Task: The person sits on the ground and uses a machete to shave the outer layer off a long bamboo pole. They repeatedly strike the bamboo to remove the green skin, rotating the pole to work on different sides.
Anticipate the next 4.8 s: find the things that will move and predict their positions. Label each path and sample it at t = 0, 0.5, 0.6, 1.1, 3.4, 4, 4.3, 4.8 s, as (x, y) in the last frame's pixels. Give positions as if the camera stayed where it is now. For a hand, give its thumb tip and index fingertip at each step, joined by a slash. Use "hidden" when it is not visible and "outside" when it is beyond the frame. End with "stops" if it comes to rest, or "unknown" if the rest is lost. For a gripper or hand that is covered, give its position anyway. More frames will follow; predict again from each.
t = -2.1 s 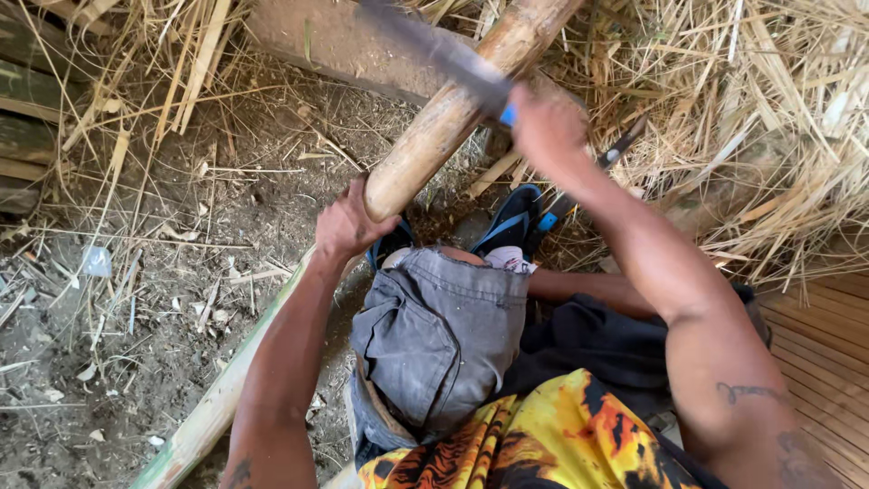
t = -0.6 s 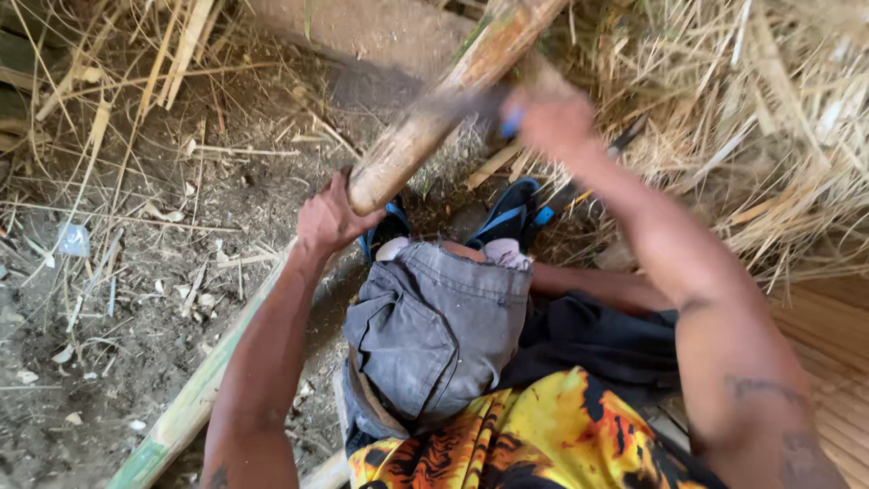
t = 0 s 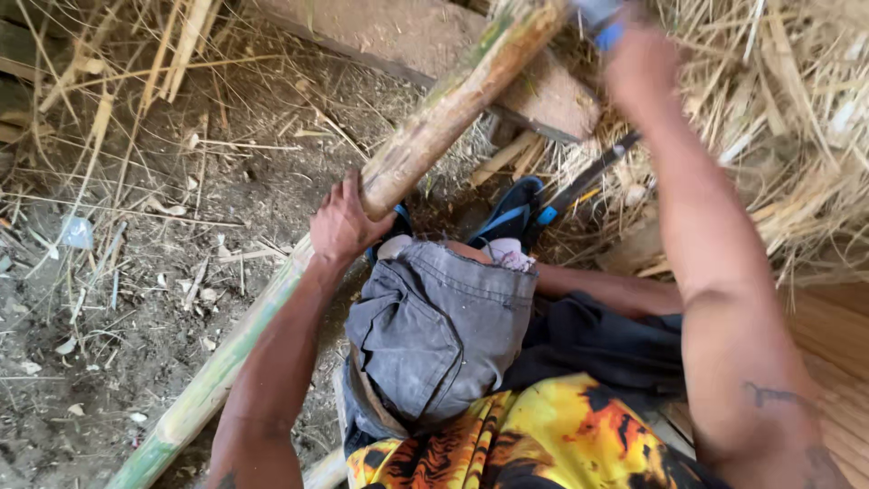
long bamboo pole: (339, 224) (311, 235) (292, 246) (267, 266) (232, 207) (292, 222) (270, 193) (320, 225)
machete with blue handle: (595, 16) (626, 70) (615, 61) (640, 95) stops
left hand: (394, 218)/(354, 172) (351, 207)/(320, 180) (318, 228)/(296, 216) (255, 300)/(276, 296) (271, 225)/(182, 165) (215, 330)/(157, 309) (359, 154)/(329, 81) (353, 248)/(326, 185)
right hand: (611, 66)/(623, 62) (597, 136)/(630, 124) (592, 121)/(617, 117) (357, 150)/(331, 118) unknown

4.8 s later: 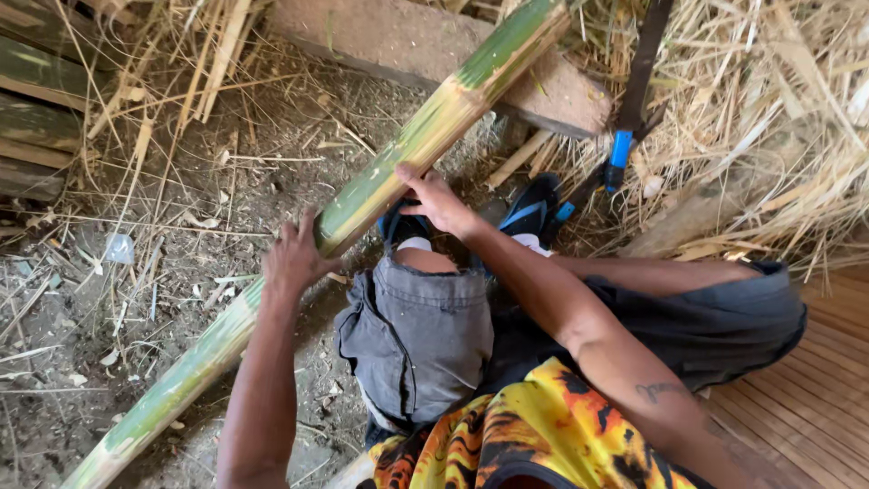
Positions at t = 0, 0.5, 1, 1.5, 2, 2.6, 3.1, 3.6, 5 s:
long bamboo pole: (315, 242) (315, 241) (316, 244) (314, 238) (319, 235) (324, 233) (326, 228) (328, 224) (347, 228)
machete with blue handle: (637, 84) (620, 108) (600, 93) (565, 50) (558, 47) (548, 41) (551, 76) (543, 68) (542, 48)
left hand: (348, 262)/(318, 202) (433, 170)/(408, 100) (435, 165)/(404, 105) (434, 166)/(401, 107) (438, 164)/(406, 113) (437, 166)/(405, 110) (438, 161)/(401, 115) (439, 160)/(402, 124) (440, 167)/(430, 134)
right hand: (401, 170)/(403, 167) (607, 153)/(622, 155) (590, 130)/(604, 125) (560, 88)/(575, 80) (551, 75)/(555, 60) (539, 60)/(548, 48) (551, 118)/(562, 113) (540, 114)/(553, 107) (535, 92)/(548, 87)

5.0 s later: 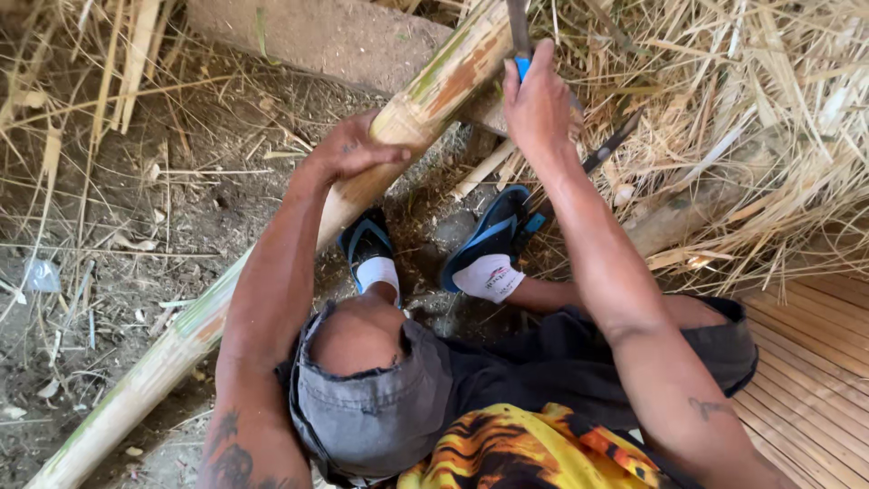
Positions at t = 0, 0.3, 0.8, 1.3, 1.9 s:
long bamboo pole: (306, 231) (305, 224) (285, 233) (279, 242) (275, 246)
machete with blue handle: (519, 30) (528, 89) (508, 31) (504, 14) (491, 29)
left hand: (407, 162)/(396, 120) (398, 160)/(396, 127) (425, 164)/(378, 93) (418, 162)/(378, 114) (409, 163)/(393, 119)
right hand: (513, 73)/(527, 66) (530, 151)/(548, 143) (504, 74)/(521, 67) (501, 65)/(518, 57) (489, 80)/(507, 74)

